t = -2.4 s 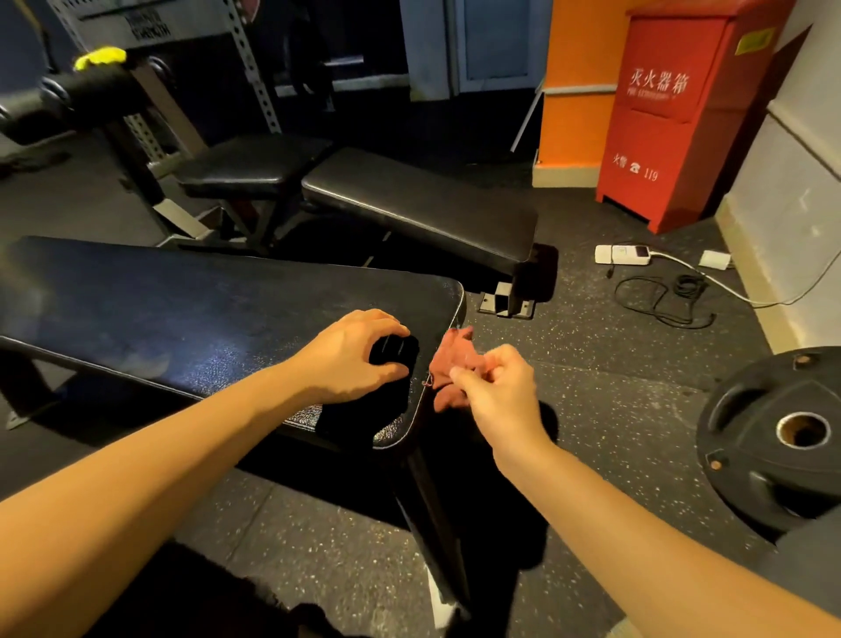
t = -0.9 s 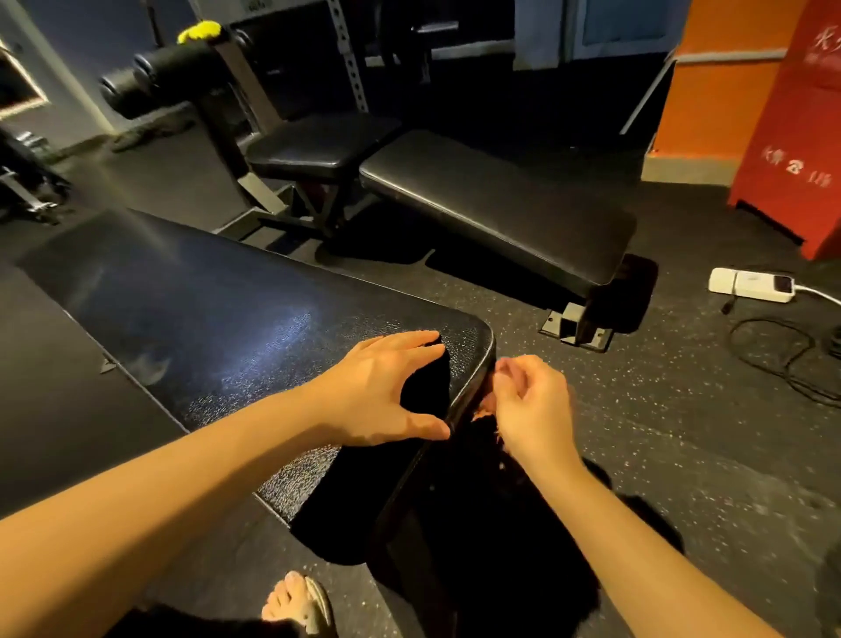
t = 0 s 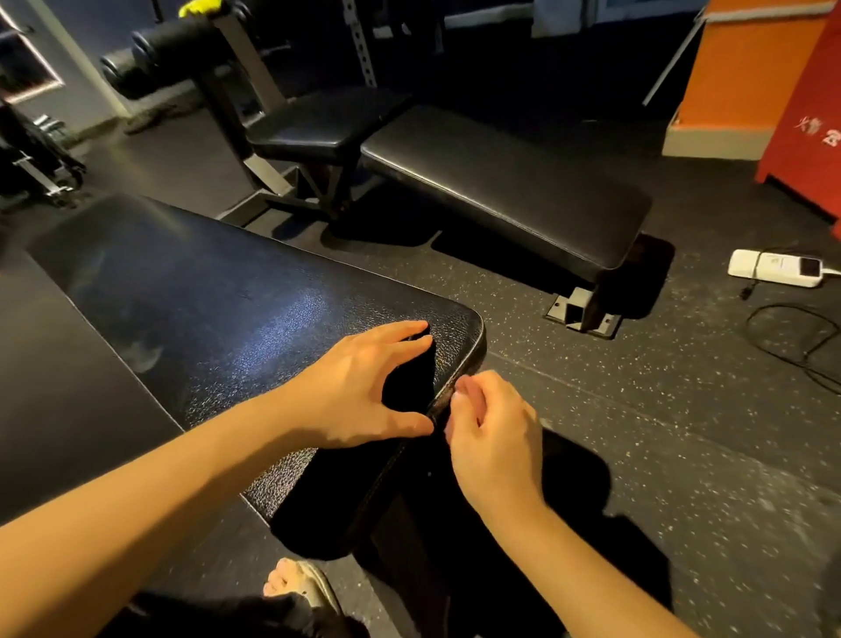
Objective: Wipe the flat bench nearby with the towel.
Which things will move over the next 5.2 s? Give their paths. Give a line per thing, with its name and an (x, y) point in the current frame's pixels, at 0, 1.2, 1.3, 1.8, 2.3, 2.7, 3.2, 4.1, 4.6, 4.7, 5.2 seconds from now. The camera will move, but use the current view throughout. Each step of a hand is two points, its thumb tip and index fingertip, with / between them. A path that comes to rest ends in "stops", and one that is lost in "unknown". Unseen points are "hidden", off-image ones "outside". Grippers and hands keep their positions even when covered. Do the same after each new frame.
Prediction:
reddish-pink towel: (467, 397) (475, 394) (444, 442) (466, 414) (459, 447) (483, 453) (468, 275) (398, 274) (377, 271) (375, 269) (368, 274)
left hand: (435, 419)/(435, 324) (417, 414)/(435, 327) (412, 411)/(434, 328) (419, 403)/(433, 326) (417, 403)/(420, 326) (426, 388)/(426, 343) (399, 331)/(398, 301) (377, 275)/(346, 274) (373, 288)/(344, 275) stops
right hand: (459, 385)/(454, 404) (477, 397)/(478, 391) (440, 434)/(435, 434) (463, 404)/(461, 406) (462, 438)/(450, 430) (475, 431)/(469, 422) (470, 276)/(464, 266) (392, 265)/(385, 268) (379, 266)/(371, 264) (374, 266)/(371, 264) (369, 268)/(367, 269)

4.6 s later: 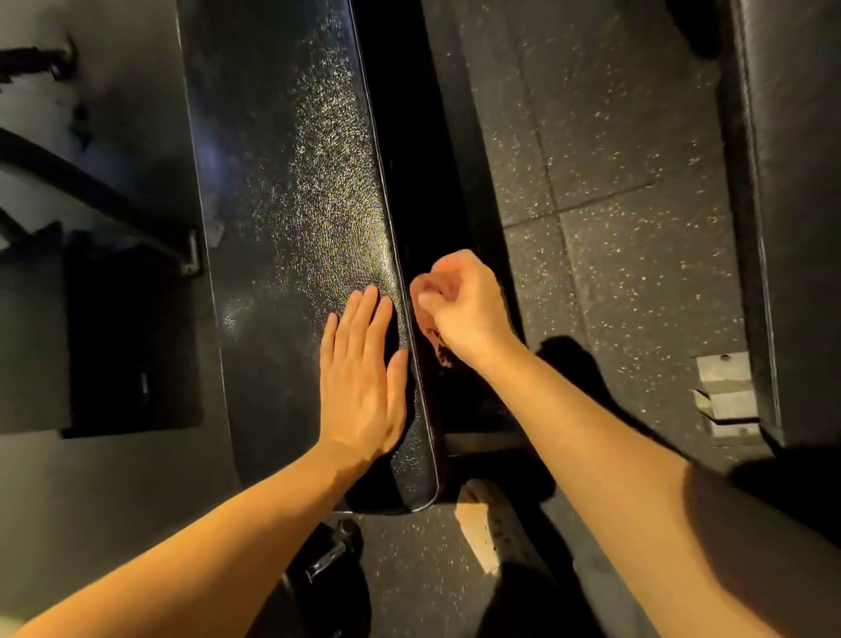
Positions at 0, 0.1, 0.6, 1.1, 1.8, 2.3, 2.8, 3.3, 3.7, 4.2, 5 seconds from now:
reddish-pink towel: (428, 305) (428, 303) (419, 298) (431, 340) (428, 304) (439, 351) (449, 407) (438, 349) (391, 126) (396, 145) (391, 134)
left hand: (393, 347)/(383, 296) (393, 346)/(383, 295) (395, 348)/(383, 297) (397, 347)/(384, 297) (399, 349)/(387, 299) (398, 347)/(386, 299) (399, 349)/(387, 301) (399, 350)/(386, 300) (360, 208)/(346, 184) (359, 138)/(341, 109) (359, 136)/(343, 113)
right hand: (438, 298)/(434, 283) (434, 292)/(428, 290) (430, 284)/(425, 286) (430, 321)/(422, 323) (427, 282)/(410, 283) (437, 326)/(427, 326) (453, 406)/(448, 397) (439, 353)/(446, 343) (405, 127)/(404, 100) (407, 137)/(394, 141) (400, 127)/(390, 132)

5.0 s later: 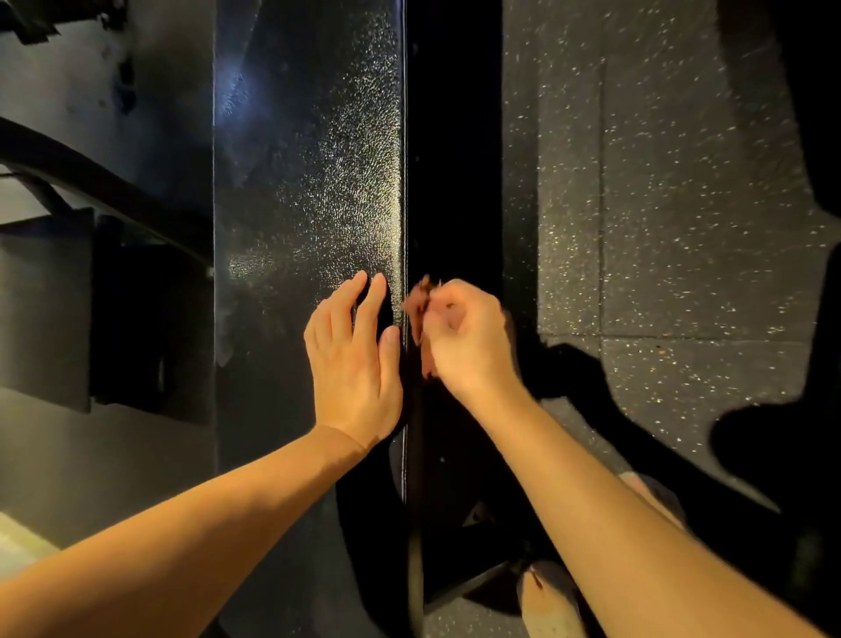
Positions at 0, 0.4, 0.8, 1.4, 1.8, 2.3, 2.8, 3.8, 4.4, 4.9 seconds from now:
reddish-pink towel: (423, 318) (418, 344) (416, 272) (424, 362) (421, 219) (423, 195) (421, 123) (418, 55) (414, 115) (432, 8)
left hand: (385, 322)/(373, 278) (385, 320)/(374, 278) (385, 321)/(375, 278) (384, 325)/(374, 280) (385, 325)/(376, 279) (384, 326)/(374, 281) (367, 197)/(354, 165) (379, 108)/(365, 73) stops
right hand: (435, 308)/(421, 319) (434, 352)/(414, 342) (432, 262)/(422, 258) (433, 369)/(425, 374) (440, 211)/(426, 215) (438, 199)/(424, 207) (442, 109)/(427, 112) (435, 47)/(426, 57) (416, 101)/(409, 104) outside

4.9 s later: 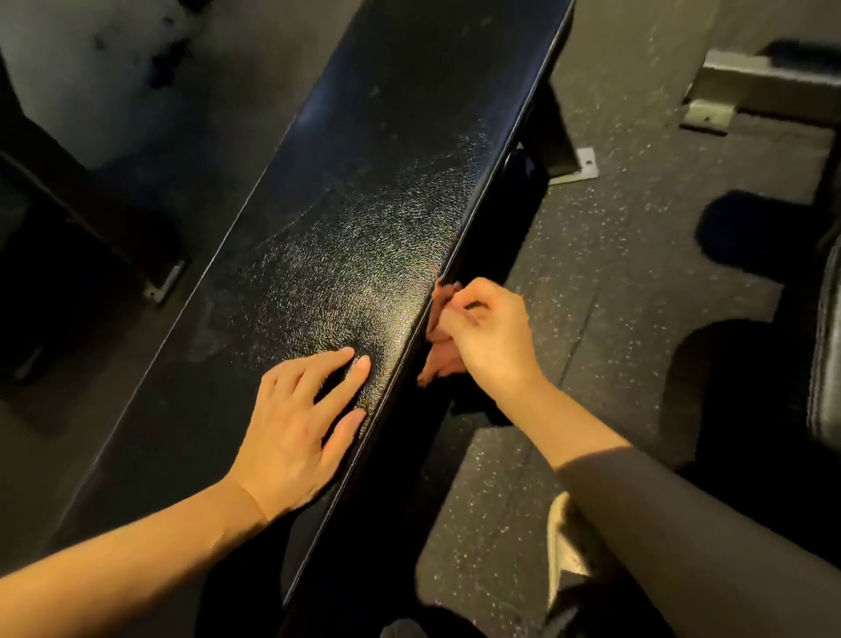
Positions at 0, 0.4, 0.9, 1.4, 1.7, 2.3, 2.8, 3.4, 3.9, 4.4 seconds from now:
reddish-pink towel: (443, 332) (475, 276) (443, 344) (402, 446) (395, 494) (384, 490) (393, 455) (462, 276) (498, 224) (533, 149)
left hand: (357, 404)/(362, 357) (380, 415)/(363, 355) (379, 407)/(362, 346) (376, 407)/(364, 348) (374, 409)/(362, 351) (331, 430)/(303, 402) (354, 465)/(326, 430) (412, 338)/(394, 307) (471, 215)/(440, 181) (469, 214)/(440, 176)
right hand: (451, 322)/(444, 321) (485, 254)/(482, 254) (460, 310)/(449, 318) (404, 411)/(402, 421) (385, 477)/(390, 481) (379, 482)/(390, 467) (392, 436)/(400, 431) (484, 269)/(478, 259) (504, 222)/(506, 204) (538, 123)/(538, 121)

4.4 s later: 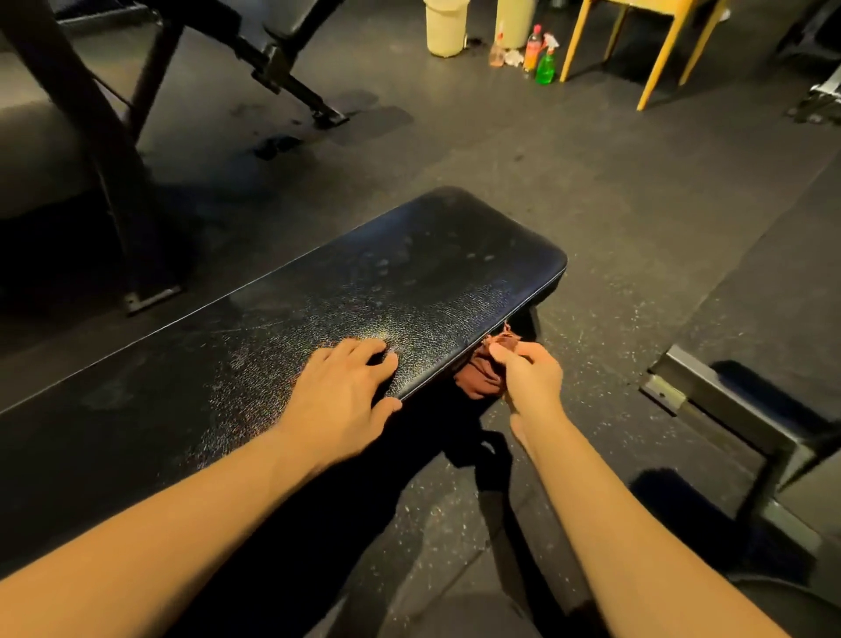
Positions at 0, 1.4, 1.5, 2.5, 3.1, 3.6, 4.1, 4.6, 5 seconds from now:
reddish-pink towel: (484, 366) (448, 381) (514, 327) (544, 306) (558, 293) (544, 300) (475, 368) (466, 384) (563, 302)
left hand: (401, 396)/(397, 352) (400, 393)/(397, 340) (406, 392)/(401, 342) (449, 368)/(431, 318) stops
right hand: (494, 349)/(496, 346) (455, 367)/(456, 361) (517, 317)/(512, 320) (551, 311)/(545, 299) (558, 304)/(554, 295) (546, 307)/(543, 298) (478, 359)/(481, 353) (463, 373)/(463, 367) (563, 304)/(568, 289)

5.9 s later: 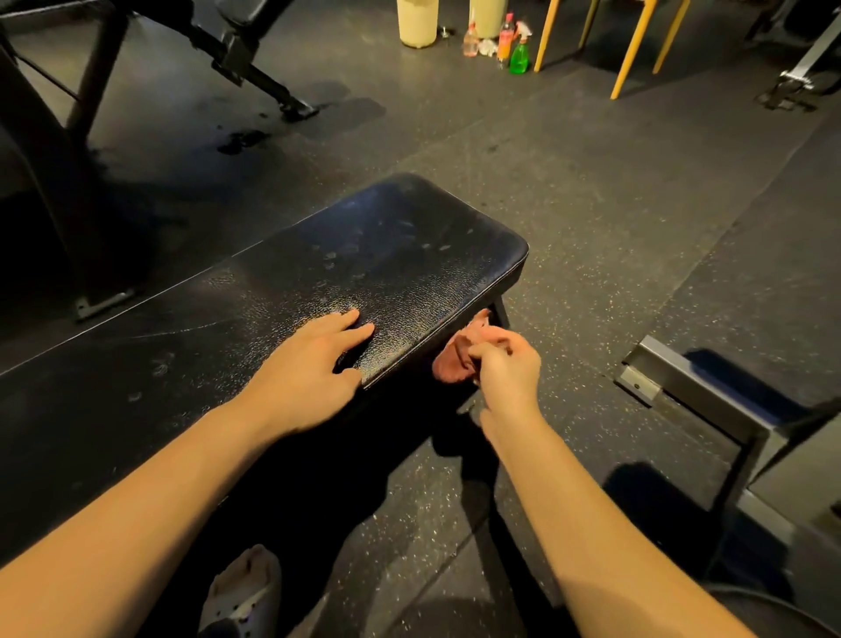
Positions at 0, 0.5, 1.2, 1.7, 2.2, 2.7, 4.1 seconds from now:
reddish-pink towel: (461, 351) (375, 327) (190, 306) (245, 260) (394, 225) (506, 169) (514, 235)
left hand: (354, 367)/(373, 313) (388, 350)/(377, 298) (197, 329)/(193, 298) (235, 277)/(226, 246) (390, 211)/(399, 214) (397, 208)/(387, 206) (473, 224)/(428, 179)
right hand: (469, 353)/(471, 335) (393, 302)/(382, 297) (349, 360)/(340, 348) (371, 341)/(358, 337) (397, 207)/(400, 195) (523, 163)/(519, 155) (512, 242)/(505, 230)

